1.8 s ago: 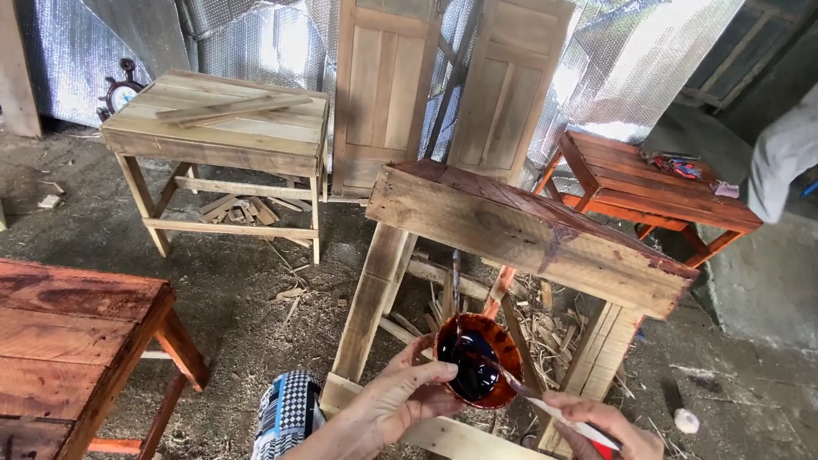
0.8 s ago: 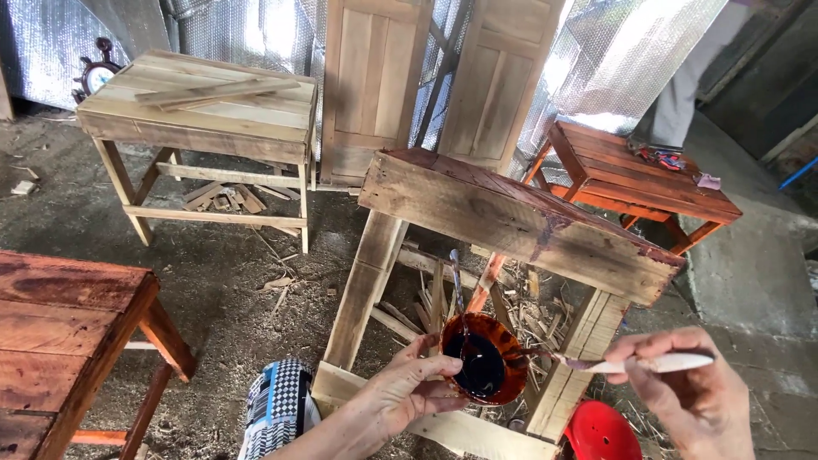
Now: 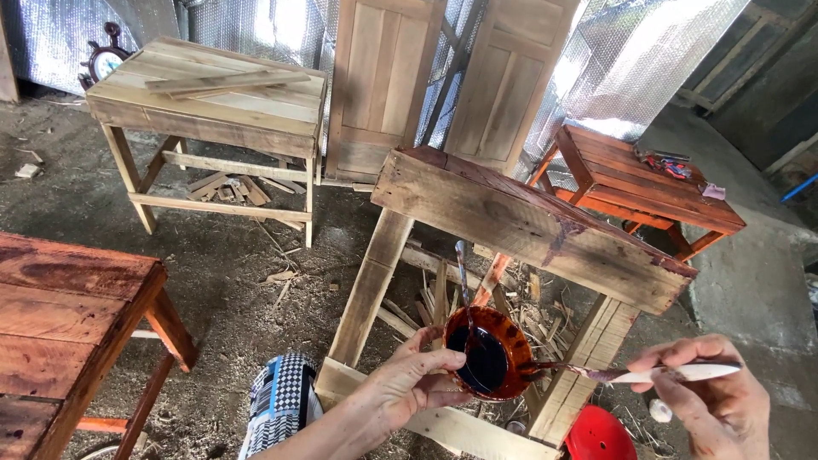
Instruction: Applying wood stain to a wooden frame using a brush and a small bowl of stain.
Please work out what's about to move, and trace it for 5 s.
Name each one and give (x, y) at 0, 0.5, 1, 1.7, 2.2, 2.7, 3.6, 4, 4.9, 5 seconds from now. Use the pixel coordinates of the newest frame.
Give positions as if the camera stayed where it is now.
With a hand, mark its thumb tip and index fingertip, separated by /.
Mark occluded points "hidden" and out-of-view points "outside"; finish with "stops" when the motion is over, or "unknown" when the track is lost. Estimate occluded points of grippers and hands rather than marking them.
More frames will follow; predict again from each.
small orange stain bowl with spoon: (488, 353) (483, 351) (477, 346) (491, 328) (488, 334) (461, 327) (456, 334) (462, 331) (477, 336) (480, 338)
white-handled brush: (631, 374) (632, 377) (546, 400) (580, 378) (561, 300) (578, 323) (616, 304) (659, 307) (645, 337) (671, 306)
left hand: (461, 361)/(442, 333) (459, 359)/(444, 333) (455, 352)/(440, 330) (469, 338)/(456, 320) (467, 339)/(454, 323) (444, 333)/(429, 314) (434, 336)/(422, 321) (442, 334)/(433, 317) (460, 338)/(448, 320) (462, 341)/(448, 322)
right hand: (661, 375)/(665, 363) (663, 379)/(665, 371) (610, 418)/(584, 414) (593, 409)/(588, 388) (553, 341)/(575, 315) (544, 364)/(571, 327) (587, 347)/(611, 323) (657, 361)/(665, 335) (662, 368)/(661, 344) (683, 349)/(684, 325)

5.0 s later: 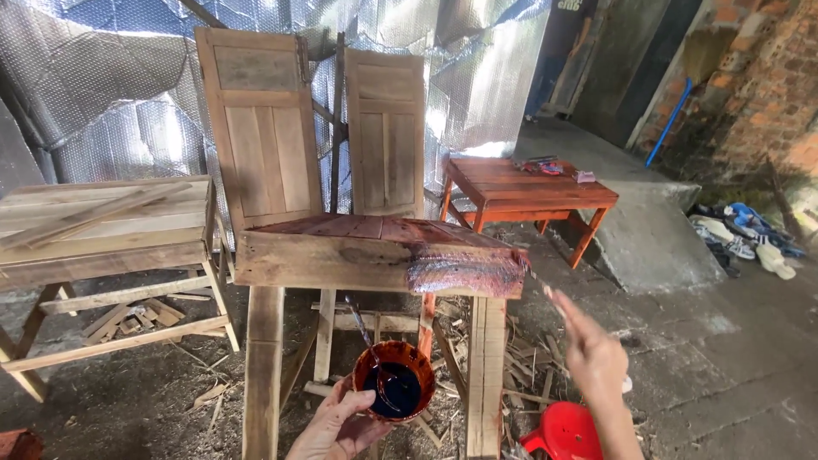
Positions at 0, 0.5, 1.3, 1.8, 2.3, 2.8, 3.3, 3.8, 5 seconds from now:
small orange stain bowl with spoon: (394, 381) (391, 385) (378, 399) (338, 410) (343, 411) (340, 408) (335, 409) (341, 408) (310, 408)
white-handled brush: (544, 289) (540, 295) (457, 341) (455, 350) (438, 343) (413, 326) (480, 299) (437, 307) (411, 330)
left hand: (373, 391)/(362, 376) (371, 393)/(361, 379) (352, 407)/(348, 394) (316, 434)/(312, 398) (316, 428)/(308, 404) (313, 424)/(302, 406) (307, 427)/(295, 406) (311, 425)/(301, 403) (276, 426)/(270, 404)
right hand: (568, 323)/(558, 302) (553, 331)/(553, 309) (452, 371)/(461, 339) (441, 359)/(447, 346) (431, 366)/(427, 357) (423, 351)/(415, 346) (446, 331)/(431, 327) (432, 331)/(417, 335) (411, 348)/(397, 359)

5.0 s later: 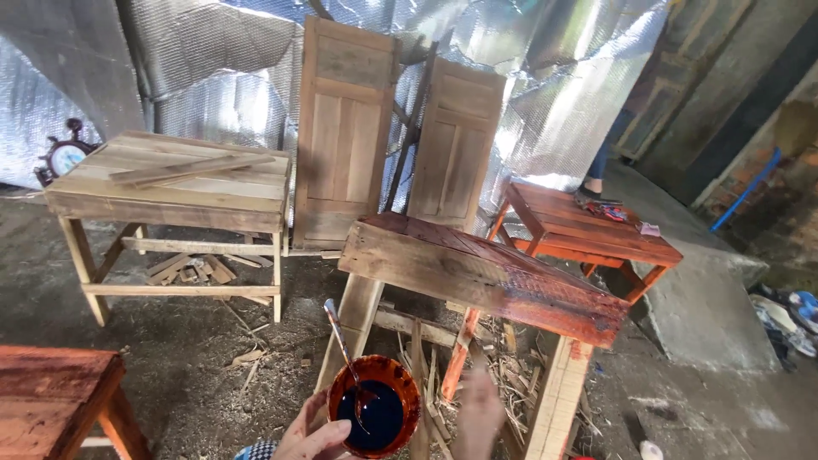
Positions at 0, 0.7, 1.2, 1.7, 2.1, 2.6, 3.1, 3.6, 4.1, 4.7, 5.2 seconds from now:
small orange stain bowl with spoon: (373, 405) (273, 398) (273, 397) (302, 394) (306, 397) (325, 395) (321, 397) (326, 396) (337, 402) (335, 398) (343, 404)
white-handled brush: (477, 351) (427, 313) (484, 340) (472, 350) (539, 349) (517, 353) (490, 351) (505, 368) (479, 387) (599, 379) (645, 376)
left hand: (345, 416)/(333, 391) (243, 417)/(229, 392) (247, 415)/(229, 394) (275, 414)/(260, 389) (280, 413)/(265, 385) (299, 410)/(282, 386) (294, 409)/(278, 386) (301, 411)/(285, 389) (309, 416)/(294, 392) (310, 411)/(298, 389) (319, 417)/(300, 393)
right hand: (475, 369)/(457, 377) (420, 341)/(407, 346) (482, 373)/(463, 388) (470, 370)/(461, 389) (501, 364)/(487, 382) (495, 371)/(479, 389) (472, 380)/(467, 386) (491, 380)/(480, 398) (454, 414)/(449, 416) (626, 394)/(628, 392) (678, 395)/(686, 389)

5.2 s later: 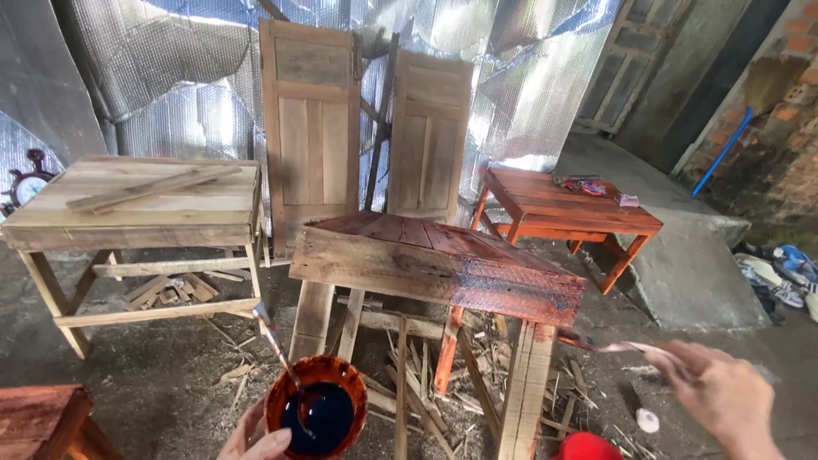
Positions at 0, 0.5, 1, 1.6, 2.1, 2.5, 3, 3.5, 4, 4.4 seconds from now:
small orange stain bowl with spoon: (316, 406) (321, 403) (324, 403) (326, 408) (335, 410) (346, 414) (349, 415) (354, 413) (358, 417) (358, 422)
white-handled brush: (619, 346) (649, 334) (632, 327) (625, 363) (569, 383) (567, 405) (570, 385) (570, 347) (574, 339) (568, 416)
left hand: (288, 423)/(272, 401) (291, 425)/(277, 398) (298, 426)/(282, 395) (299, 427)/(283, 396) (309, 424)/(294, 399) (318, 428)/(305, 399) (321, 426)/(307, 399) (324, 427)/(311, 397) (328, 433)/(317, 399) (329, 437)/(316, 408)
right hand: (650, 362)/(659, 355) (669, 352)/(679, 350) (652, 342)/(645, 356) (637, 373)/(631, 373) (593, 385)/(585, 388) (586, 403)/(595, 427) (601, 393)/(607, 380) (621, 373)/(600, 355) (611, 361)/(596, 351) (589, 428)/(581, 427)

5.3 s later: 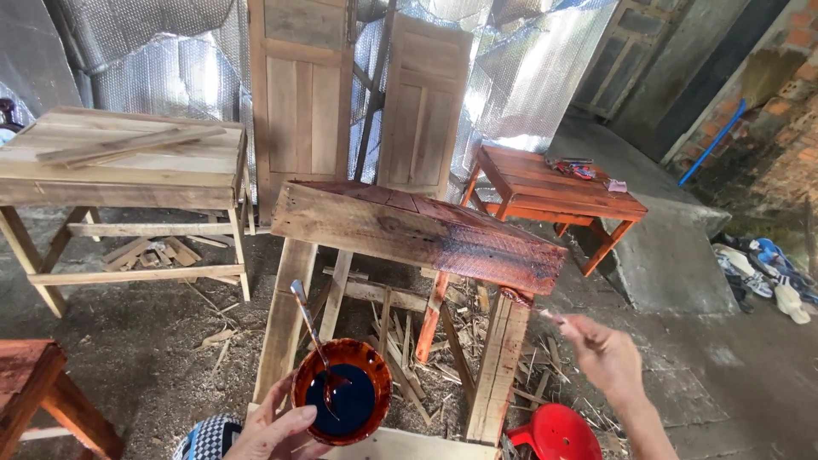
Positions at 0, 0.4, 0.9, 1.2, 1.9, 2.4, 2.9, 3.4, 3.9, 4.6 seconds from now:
small orange stain bowl with spoon: (341, 391) (340, 391) (342, 394) (349, 393) (357, 393) (359, 397) (361, 400) (370, 400) (368, 406) (368, 407)
white-handled brush: (543, 313) (542, 324) (544, 336) (528, 410) (553, 346) (554, 348) (527, 433) (516, 439) (532, 363) (524, 419)
left hand: (313, 404)/(300, 377) (311, 404)/(297, 378) (313, 403)/(301, 378) (320, 404)/(307, 379) (330, 408)/(315, 376) (332, 410)/(316, 380) (336, 412)/(322, 381) (343, 411)/(331, 380) (342, 419)/(327, 387) (340, 421)/(327, 389)
right hand: (563, 336)/(553, 328) (560, 341)/(552, 330) (563, 346)/(546, 342) (545, 398)/(539, 399) (572, 352)/(563, 350) (571, 357)/(562, 351) (549, 424)/(544, 423) (535, 431)/(527, 434) (539, 375)/(529, 377) (532, 417)/(522, 425)

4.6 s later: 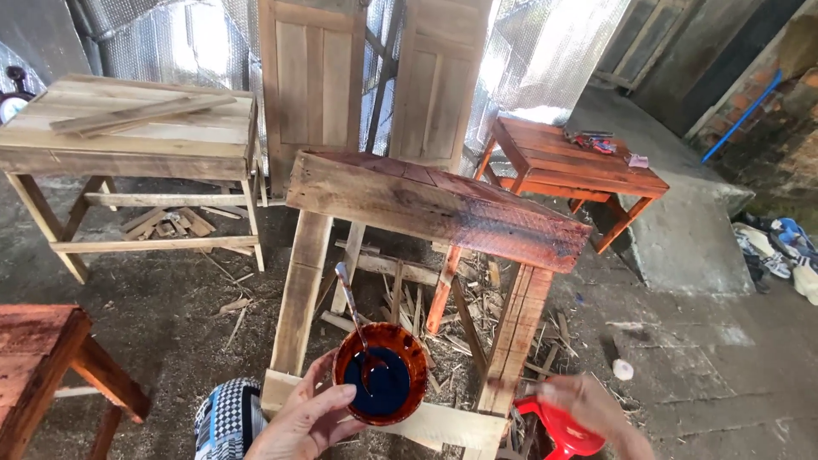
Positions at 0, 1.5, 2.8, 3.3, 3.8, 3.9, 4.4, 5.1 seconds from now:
small orange stain bowl with spoon: (381, 373) (394, 377) (401, 375) (399, 376) (394, 375) (391, 372) (364, 335) (343, 339)
white-handled brush: (532, 388) (466, 379) (493, 387) (496, 384) (489, 373) (486, 368) (462, 318) (435, 190)
left hand: (354, 385)/(340, 355) (376, 385)/(359, 348) (377, 386)/(364, 353) (376, 387)/(364, 354) (370, 382)/(357, 353) (368, 380)/(355, 352) (338, 355)/(327, 324) (319, 354)/(307, 328)
right hand: (540, 387)/(529, 394) (498, 382)/(503, 381) (534, 386)/(545, 394) (535, 383)/(561, 385) (521, 371)/(550, 371) (518, 364)/(547, 366) (496, 308)/(510, 308) (458, 194)/(471, 193)

